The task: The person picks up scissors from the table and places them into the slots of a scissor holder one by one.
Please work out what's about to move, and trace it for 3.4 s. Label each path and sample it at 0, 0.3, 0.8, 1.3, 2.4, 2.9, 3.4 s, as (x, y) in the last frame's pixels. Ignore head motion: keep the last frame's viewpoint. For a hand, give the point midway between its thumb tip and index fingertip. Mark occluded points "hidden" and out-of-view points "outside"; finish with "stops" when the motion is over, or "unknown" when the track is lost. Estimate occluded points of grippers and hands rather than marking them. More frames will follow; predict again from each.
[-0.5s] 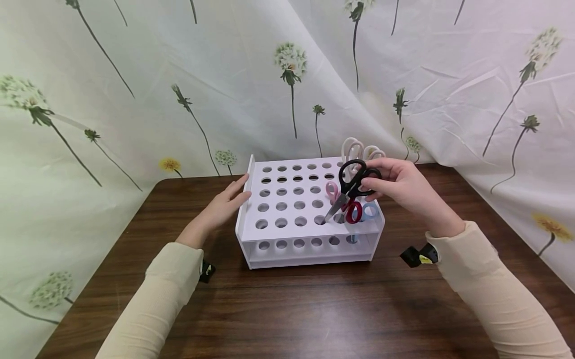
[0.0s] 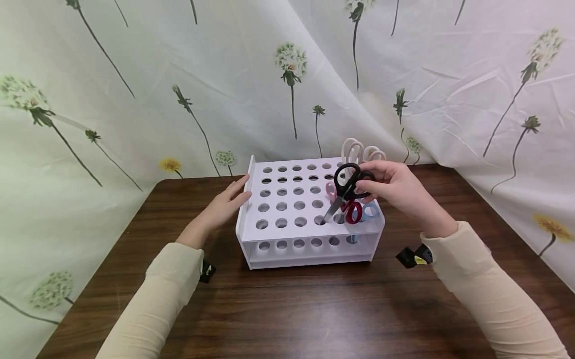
black-handled scissors: (346, 192) (341, 195) (331, 203) (328, 207) (322, 214) stops
right hand: (343, 180) (339, 178) (330, 185) (326, 190) (325, 191) (330, 184) (336, 180)

